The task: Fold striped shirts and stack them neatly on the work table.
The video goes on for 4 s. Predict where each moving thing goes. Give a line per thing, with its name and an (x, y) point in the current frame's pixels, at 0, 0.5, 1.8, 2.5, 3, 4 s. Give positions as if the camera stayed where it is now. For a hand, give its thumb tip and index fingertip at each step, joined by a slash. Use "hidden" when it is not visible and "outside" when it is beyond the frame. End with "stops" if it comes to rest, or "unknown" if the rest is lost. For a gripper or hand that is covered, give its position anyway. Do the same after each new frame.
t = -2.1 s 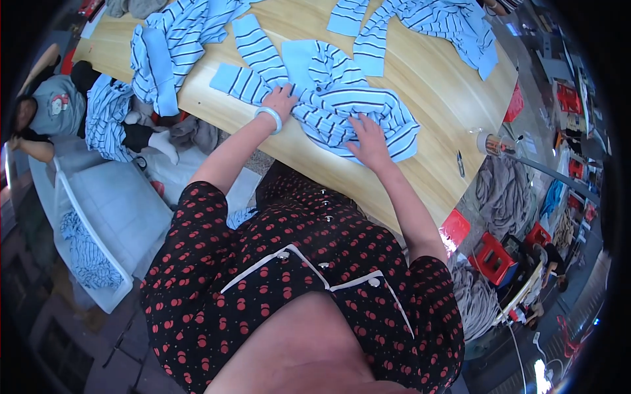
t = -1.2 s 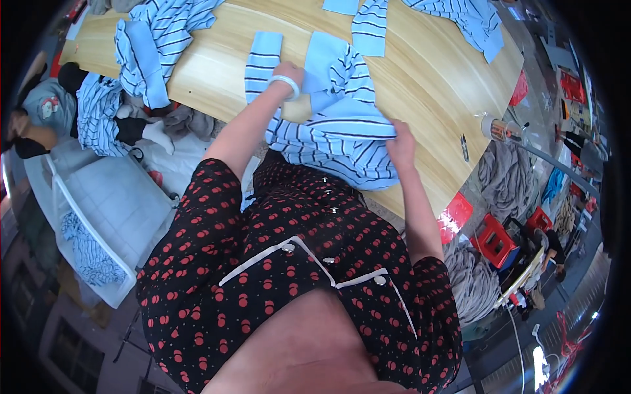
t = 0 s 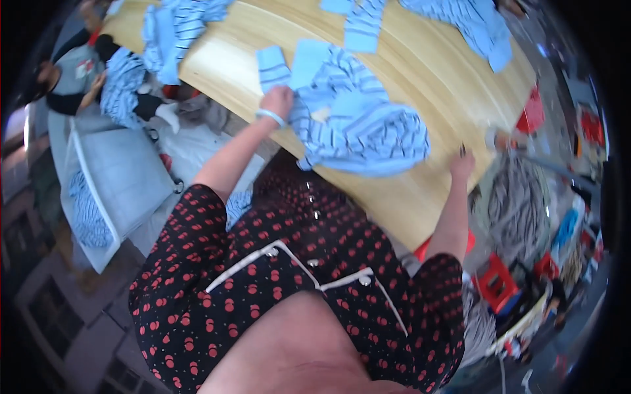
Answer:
light blue striped shirt: (353, 120) (354, 121) (356, 113) (357, 111) (360, 111) (343, 111)
small metal thread snips: (462, 152) (452, 156) (330, 129) (327, 112) (325, 109) (381, 127)
left hand: (290, 91)/(287, 94) (303, 103)/(297, 85) (317, 91)/(316, 96) (312, 90)/(312, 94) (310, 88)/(311, 93) (311, 61)/(313, 67)
right hand: (457, 153)/(467, 149) (447, 156)/(450, 156) (329, 116)/(321, 118) (324, 100)/(317, 104) (319, 94)/(313, 98) (371, 125)/(375, 114)

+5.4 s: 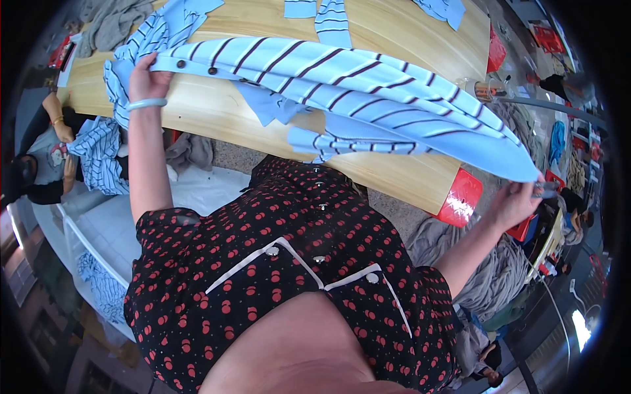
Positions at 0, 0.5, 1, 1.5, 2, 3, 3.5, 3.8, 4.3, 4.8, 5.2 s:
light blue striped shirt: (340, 91) (341, 97) (339, 96) (365, 102) (348, 119) (344, 128) (348, 123) (349, 117) (353, 116) (358, 119) (362, 122)
small metal thread snips: (543, 190) (435, 118) (361, 106) (508, 138) (457, 160) (457, 98) stops
left hand: (153, 54)/(157, 51) (255, 51)/(260, 58) (319, 116)/(313, 113) (260, 73)/(261, 76) (303, 133)/(299, 133) (292, 71)/(286, 79) (294, 69)/(291, 79) (287, 75)/(288, 84) (292, 96)/(293, 104) (307, 103)/(309, 109) (309, 109)/(312, 113)
right hand: (532, 172)/(534, 173) (429, 120)/(434, 114) (360, 112)/(359, 101) (496, 131)/(498, 127) (455, 156)/(460, 158) (451, 98)/(457, 95) (289, 162)/(284, 147) (288, 145)/(283, 142) (302, 131)/(302, 124) (296, 137)/(291, 135) (316, 119)/(314, 115)

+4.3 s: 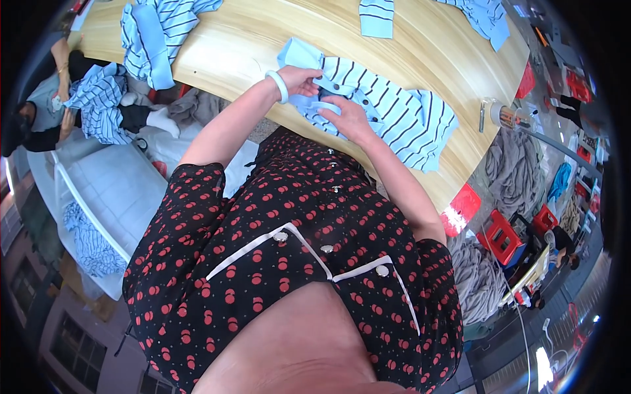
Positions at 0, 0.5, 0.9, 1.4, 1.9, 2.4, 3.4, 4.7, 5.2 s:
light blue striped shirt: (380, 106) (388, 112) (388, 116) (387, 115) (386, 117) (389, 115) (386, 125) (358, 116) (368, 120)
left hand: (321, 72)/(320, 80) (338, 83)/(338, 89) (337, 89)/(339, 94) (335, 83)/(338, 86) (336, 87)/(336, 89) (335, 96)/(337, 89) (321, 97)/(325, 88) (286, 72)/(294, 77) (284, 76)/(298, 81)
right hand: (325, 110)/(326, 103) (321, 116)/(316, 113) (344, 102)/(342, 97) (344, 98)/(345, 93) (346, 96)/(346, 84) (338, 99)/(333, 94) (334, 103)/(331, 97) (422, 139)/(440, 135) (506, 183)/(505, 180)

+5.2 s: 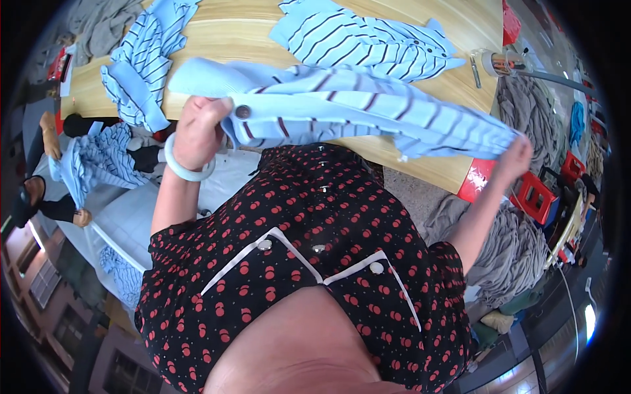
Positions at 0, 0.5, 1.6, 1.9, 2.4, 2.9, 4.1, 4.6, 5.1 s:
light blue striped shirt: (340, 108) (373, 125) (383, 126) (386, 119) (397, 124) (404, 115) (391, 120) stops
left hand: (232, 96)/(249, 96) (299, 113)/(300, 118) (331, 118)/(315, 113) (326, 126)/(318, 117) (325, 113)/(319, 109) (329, 110)/(324, 108) (328, 113)/(326, 112) stops
right hand: (515, 133)/(514, 131) (355, 106)/(354, 98) (332, 135)/(333, 133) (330, 130)/(331, 131) (331, 120)/(330, 120) (331, 115)/(331, 113) (337, 115)/(335, 111) stops

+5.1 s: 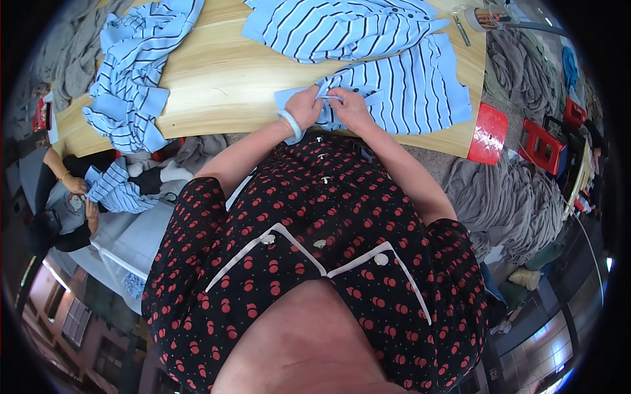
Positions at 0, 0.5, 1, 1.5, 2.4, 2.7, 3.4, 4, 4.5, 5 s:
left hand: (320, 100)/(316, 96) (319, 101)/(320, 95) (314, 100)/(318, 93) (335, 96)/(325, 84) (337, 91)/(329, 89) (337, 94)/(332, 91) (340, 95)/(331, 95) (337, 98)/(332, 96) (337, 98)/(334, 95) (350, 91)/(335, 86)
right hand: (332, 100)/(329, 95) (334, 99)/(332, 95) (338, 106)/(334, 100) (343, 107)/(343, 105) (347, 101)/(342, 98) (346, 102)/(343, 98) (349, 98)/(346, 93) (349, 100)/(346, 98) (352, 102)/(348, 97) (363, 104)/(364, 101)

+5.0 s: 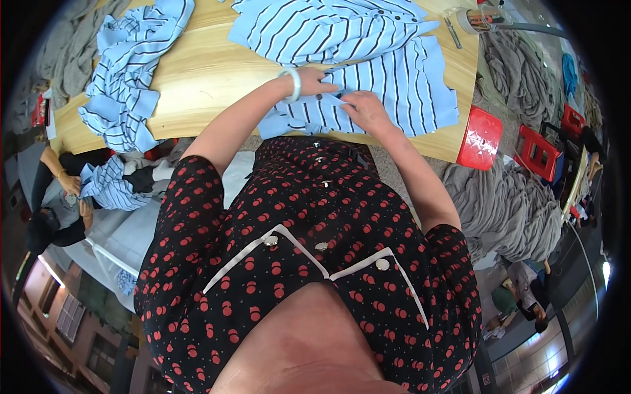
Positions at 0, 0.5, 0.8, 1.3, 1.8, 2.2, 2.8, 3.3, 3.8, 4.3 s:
light blue striped shirt: (375, 91) (380, 91) (380, 92) (382, 92) (385, 90) stops
left hand: (333, 94)/(319, 88) (337, 100)/(331, 86) (334, 95)/(327, 86) (341, 90)/(331, 86) (343, 91)/(332, 90) (344, 90)/(335, 91) (346, 91)/(338, 92) (346, 99)/(338, 95) stops
right hand: (345, 107)/(346, 104) (346, 104)/(344, 105) (345, 104)/(342, 105) (349, 100)/(346, 99) (355, 96)/(350, 94) (354, 97)/(351, 92) (353, 97)/(352, 93) (356, 98)/(356, 100) stops

